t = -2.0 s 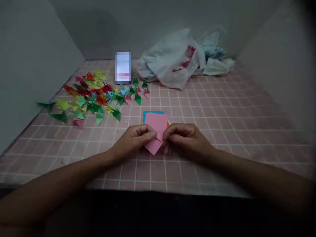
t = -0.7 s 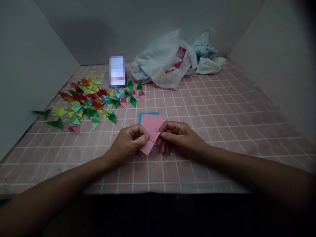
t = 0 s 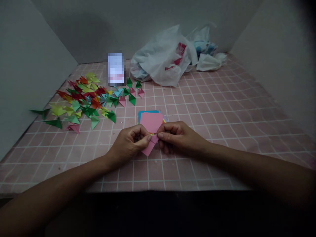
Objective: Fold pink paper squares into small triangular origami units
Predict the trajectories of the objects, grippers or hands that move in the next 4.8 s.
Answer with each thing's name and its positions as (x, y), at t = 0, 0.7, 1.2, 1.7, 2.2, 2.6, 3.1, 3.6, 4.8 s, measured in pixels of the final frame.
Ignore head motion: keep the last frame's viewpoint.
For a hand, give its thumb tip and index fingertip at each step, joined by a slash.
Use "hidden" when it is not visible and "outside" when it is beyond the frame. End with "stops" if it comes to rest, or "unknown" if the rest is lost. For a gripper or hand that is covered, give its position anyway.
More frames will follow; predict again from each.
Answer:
left hand: (152, 137)/(147, 141) (152, 134)/(148, 140) (152, 132)/(151, 139) (152, 133)/(149, 141) (151, 138)/(150, 144) (153, 140)/(150, 147) (153, 138)/(145, 144) (152, 136)/(152, 128) (152, 139)/(151, 137)

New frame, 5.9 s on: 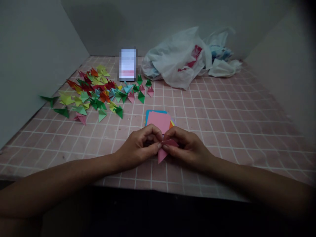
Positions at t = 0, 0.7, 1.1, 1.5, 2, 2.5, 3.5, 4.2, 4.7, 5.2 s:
folded pink origami paper: (163, 149) (161, 148) (162, 149) (160, 151) (160, 147) (158, 146) (158, 142) (159, 143) (161, 141) (162, 139)
left hand: (164, 147)/(161, 142) (160, 143)/(157, 139) (163, 145)/(161, 142) (164, 147)/(160, 142) (160, 141)/(158, 138) (159, 138)/(161, 133) (156, 136)/(156, 132) (162, 137)/(155, 143) (161, 135)/(155, 142) (161, 134)/(156, 140)
right hand: (163, 146)/(167, 145) (171, 144)/(167, 145) (168, 145)/(167, 144) (167, 146)/(164, 144) (170, 143)/(169, 150) (170, 146)/(161, 151) (162, 140)/(164, 144) (163, 138)/(167, 143) (167, 132)/(171, 139) (161, 138)/(167, 141)

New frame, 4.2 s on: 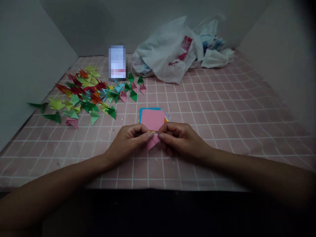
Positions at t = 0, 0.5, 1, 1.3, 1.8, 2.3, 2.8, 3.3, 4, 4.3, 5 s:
folded pink origami paper: (153, 141) (155, 139) (156, 137) (156, 138) (157, 141) (155, 137) (162, 137) (157, 137) (156, 132) (156, 133) (161, 135)
left hand: (156, 135)/(149, 142) (154, 133)/(149, 140) (155, 132)/(150, 138) (155, 132)/(151, 140) (156, 136)/(152, 144) (154, 131)/(150, 136) (159, 141)/(153, 145) (155, 134)/(149, 138) (153, 131)/(151, 135) (153, 131)/(151, 134) (156, 137)/(153, 140)
right hand: (157, 136)/(161, 141) (160, 129)/(165, 136) (154, 136)/(161, 138) (154, 135)/(160, 138) (157, 135)/(162, 142) (158, 129)/(163, 139) (154, 142)/(160, 143) (163, 122)/(167, 134) (157, 134)/(161, 140) (158, 135)/(163, 142) (160, 138)/(163, 142)

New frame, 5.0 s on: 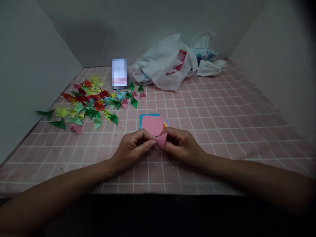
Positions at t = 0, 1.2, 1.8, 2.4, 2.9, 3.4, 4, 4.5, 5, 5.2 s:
folded pink origami paper: (160, 140) (153, 140) (150, 139) (150, 130) (148, 128) (149, 128) (150, 130) (148, 138) stops
left hand: (156, 142)/(153, 145) (150, 138)/(150, 136) (147, 133)/(146, 136) (147, 135)/(145, 134) (144, 133)/(141, 133) (146, 134)/(143, 134) (150, 138)/(147, 136) (148, 134)/(147, 139) stops
right hand: (160, 143)/(163, 147) (153, 137)/(153, 143) (154, 135)/(153, 137) (155, 128)/(158, 124) (153, 128)/(155, 129) (153, 127)/(155, 131) (153, 128)/(157, 131) (149, 136)/(153, 140) stops

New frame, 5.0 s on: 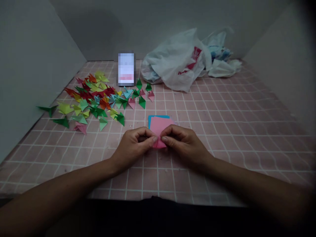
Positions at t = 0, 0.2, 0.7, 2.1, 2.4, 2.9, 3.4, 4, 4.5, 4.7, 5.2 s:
left hand: (159, 138)/(156, 143) (159, 139)/(157, 143) (160, 141)/(157, 142) (160, 139)/(157, 144) (160, 138)/(158, 146) (161, 141)/(159, 144) (159, 137)/(156, 141) (161, 142)/(157, 145) (159, 137)/(156, 142) (164, 141)/(158, 144) (163, 140)/(156, 145)
right hand: (161, 138)/(163, 142) (161, 139)/(163, 142) (160, 140)/(161, 142) (159, 143)/(161, 147) (159, 141)/(163, 146) (158, 142)/(164, 147) (159, 141)/(162, 149) (161, 140)/(164, 144) (163, 137)/(168, 142) (162, 139)/(167, 145) (163, 137)/(170, 143)

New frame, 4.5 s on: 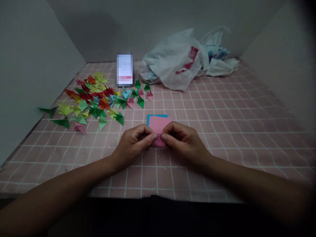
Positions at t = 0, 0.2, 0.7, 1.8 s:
left hand: (157, 135)/(154, 141) (162, 140)/(156, 142) stops

